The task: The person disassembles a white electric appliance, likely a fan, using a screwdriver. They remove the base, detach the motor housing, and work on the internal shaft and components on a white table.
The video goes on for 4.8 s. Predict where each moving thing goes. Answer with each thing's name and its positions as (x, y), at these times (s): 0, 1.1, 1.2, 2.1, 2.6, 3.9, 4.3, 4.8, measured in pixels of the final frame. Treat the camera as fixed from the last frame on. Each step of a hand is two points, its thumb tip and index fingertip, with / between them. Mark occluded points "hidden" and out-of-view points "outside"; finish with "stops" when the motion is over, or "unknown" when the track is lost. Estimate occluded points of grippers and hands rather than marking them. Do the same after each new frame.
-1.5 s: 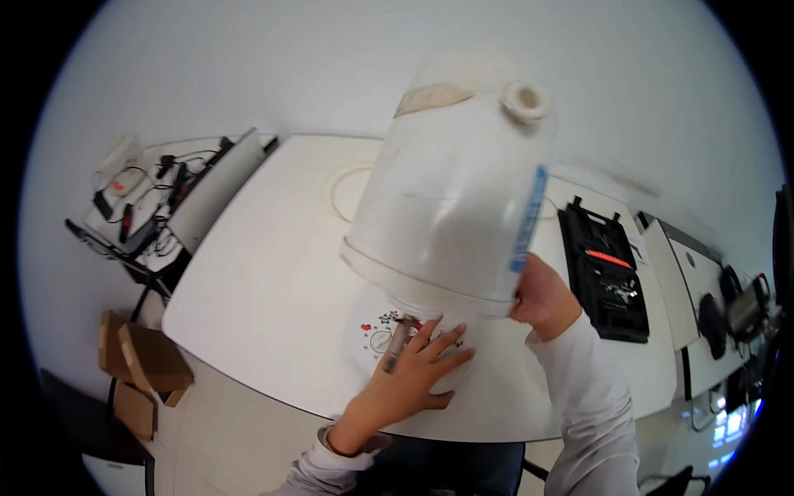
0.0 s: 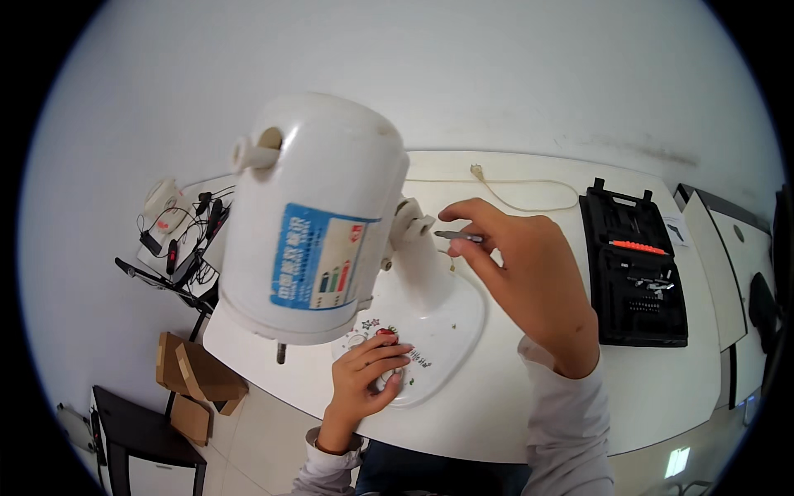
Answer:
white electric fan without blades: (360, 260) (360, 259) (361, 258) (336, 258) (335, 256) (361, 259) (370, 256) (415, 249)
long metal screwdriver bit: (459, 236) (426, 184) (428, 190) (423, 191) (432, 229) hidden hidden hidden
left hand: (397, 371)/(406, 362) (384, 278)/(351, 240) (377, 267)/(351, 230) (360, 299)/(337, 242) (360, 292)/(333, 233) (376, 252)/(335, 232) (406, 268)/(379, 249) (438, 275)/(432, 251)
right hand: (460, 239)/(459, 223) (409, 249)/(428, 209) (409, 244)/(432, 217) (424, 251)/(436, 228) (422, 243)/(424, 237) (775, 240)/(769, 212) (588, 316)/(588, 305) (591, 309)/(593, 302)

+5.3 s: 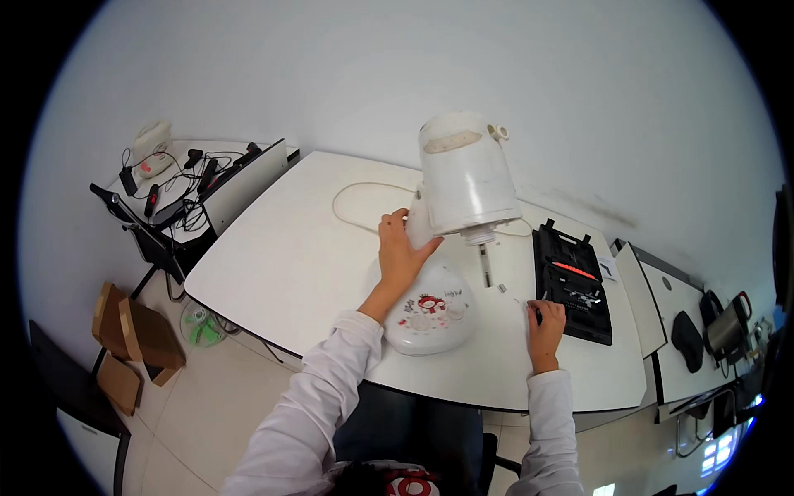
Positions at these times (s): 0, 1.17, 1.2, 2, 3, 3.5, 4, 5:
white electric fan without blades: (444, 229) (470, 226) (467, 228) (487, 213) (479, 188) stops
long metal screwdriver bit: hidden (520, 287) (516, 281) (558, 219) (557, 188) (569, 191) (561, 190) (552, 189)
left hand: (437, 239)/(406, 211) (463, 228)/(490, 234) (463, 228)/(486, 233) (501, 225)/(470, 129) (498, 219)/(447, 115) unknown
right hand: (529, 309)/(532, 304) (499, 297)/(504, 289) (497, 293)/(503, 285) (521, 235)/(532, 220) (523, 200)/(535, 190) (529, 202)/(544, 193) (527, 201)/(537, 193) (518, 202)/(527, 191)

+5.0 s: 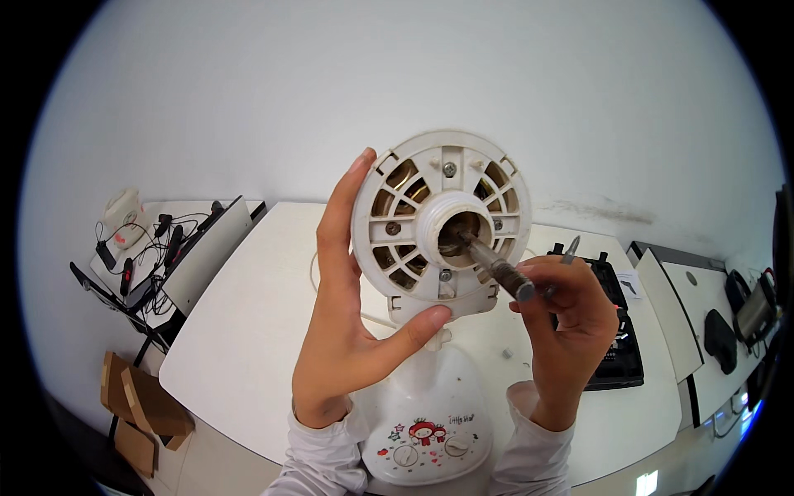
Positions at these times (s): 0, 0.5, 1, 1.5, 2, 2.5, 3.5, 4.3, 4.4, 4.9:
long metal screwdriver bit: (567, 258) (556, 257) (565, 262) (581, 262) (585, 266) (586, 265) (585, 261) (603, 255) (602, 253) (603, 260)
small metal screw: hidden (502, 280) (508, 285) (526, 282) (527, 286) (528, 286) (527, 279) (549, 274) (547, 273) (543, 274)
left hand: (448, 313)/(344, 165) (442, 310)/(360, 166) (442, 311)/(360, 166) (429, 299)/(330, 159) (416, 301)/(420, 238) (413, 311)/(431, 215) (409, 307)/(390, 219) (407, 285)/(370, 196) (407, 285)/(376, 198) (408, 299)/(401, 232)
right hand: (511, 286)/(524, 270) (503, 290)/(516, 275) (512, 288)/(525, 275) (521, 288)/(538, 273) (519, 291)/(540, 278) (523, 288)/(541, 275) (525, 287)/(539, 276) (540, 282)/(561, 268) stops

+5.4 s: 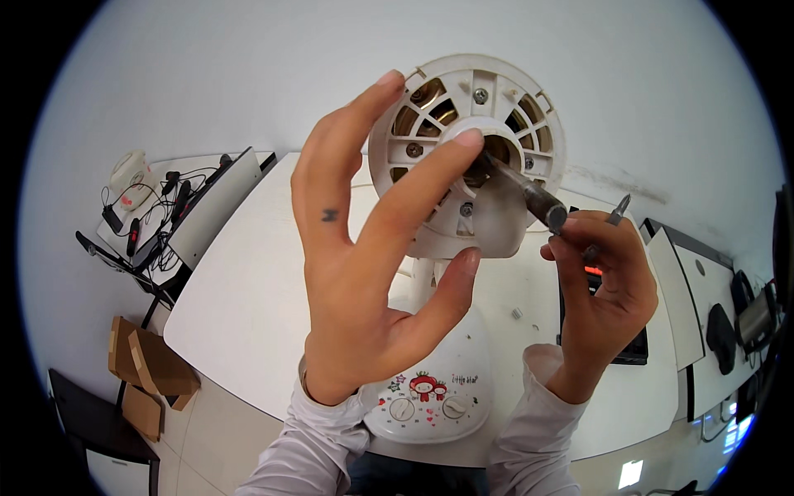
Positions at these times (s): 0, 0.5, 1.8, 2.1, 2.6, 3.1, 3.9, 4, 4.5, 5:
white electric fan without blades: (454, 233) (458, 230) (457, 229) (459, 229) (447, 271) (452, 276) (447, 264) (449, 262) (447, 263) (443, 258)
long metal screwdriver bit: (614, 217) (617, 218) (597, 213) (636, 203) (599, 254) (552, 237) (516, 233) (529, 239) (588, 267) (585, 266)
small metal screw: (562, 229) (557, 231) (541, 230) hidden hidden hidden hidden hidden hidden hidden
left hand: (451, 251)/(454, 142) (439, 259)/(452, 138) (439, 238)/(422, 105) (438, 227)/(382, 87) (405, 217)/(350, 107) (414, 251)/(359, 122) (405, 253)/(361, 119) (407, 252)/(360, 113) (418, 264)/(363, 125) (409, 259)/(354, 125)
right hand: (547, 240)/(567, 227) (552, 239)/(570, 226) (538, 239)/(554, 224) (588, 224)/(597, 207) (590, 272)/(585, 267) (540, 241)/(539, 238) (511, 242)/(512, 238) (525, 225)/(526, 220) (578, 280)/(582, 274) (583, 277)/(585, 271)

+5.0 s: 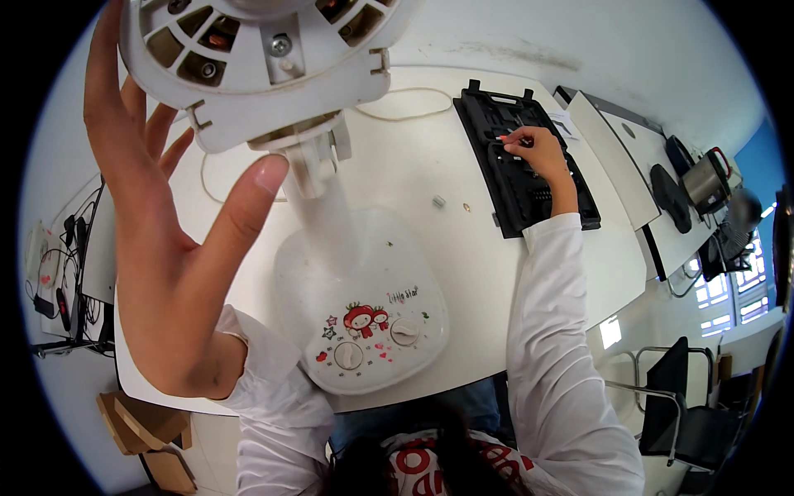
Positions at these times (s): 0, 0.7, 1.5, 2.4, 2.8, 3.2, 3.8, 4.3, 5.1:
long metal screwdriver bit: (506, 138) (509, 139) (507, 141) (509, 140) (508, 140) (451, 161) (499, 138) hidden hidden
short silver socket: (439, 201) (439, 201) (439, 201) (439, 201) (439, 201) (439, 201) (498, 144) hidden hidden
left hand: (260, 171)/(136, 39) (277, 172)/(145, 20) (278, 183)/(144, 20) (275, 184)/(141, 25) (269, 177)/(140, 31) (258, 176)/(138, 45) (249, 183)/(133, 52) (232, 182)/(124, 58) (236, 187)/(135, 63)
right hand: (507, 150)/(508, 142) (506, 153)/(504, 148) (504, 152)/(501, 145) (506, 155)/(505, 152) (505, 155)/(504, 152) (456, 184)/(458, 175) (501, 149)/(502, 140) (525, 170)/(528, 162) (483, 180)/(482, 174)

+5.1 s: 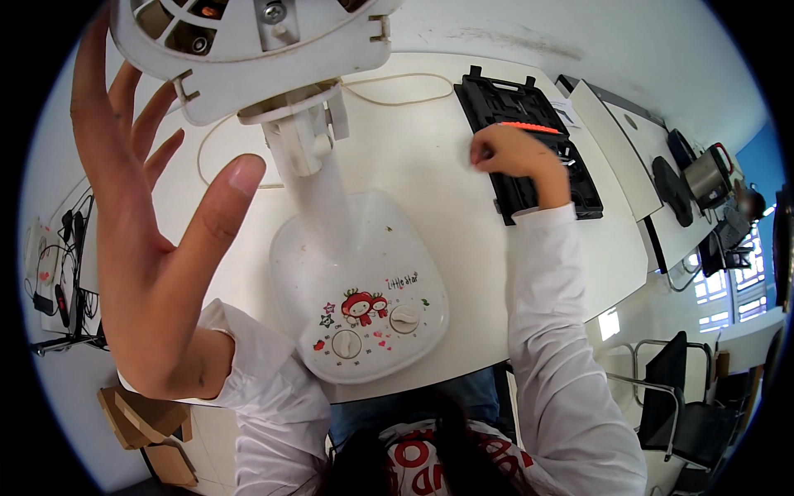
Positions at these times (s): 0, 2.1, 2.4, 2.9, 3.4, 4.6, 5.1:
white electric fan without blades: (298, 143) (301, 145) (297, 146) (299, 128) (301, 131) (280, 83) (306, 81)
long metal screwdriver bit: hidden (495, 186) (502, 180) (517, 168) (530, 158) (477, 40) (495, 35)
left hand: (223, 171)/(121, 49) (233, 170)/(124, 47) (219, 173)/(117, 55) (237, 184)/(122, 48) (246, 173)/(120, 31) (285, 76)/(135, 3) (320, 133)/outside
right hand: (481, 165)/(480, 159) (500, 199)/(500, 192) (504, 197)/(501, 193) (499, 192)/(498, 192) (524, 161)/(530, 159) (497, 49)/(522, 31) (503, 55)/(529, 27)

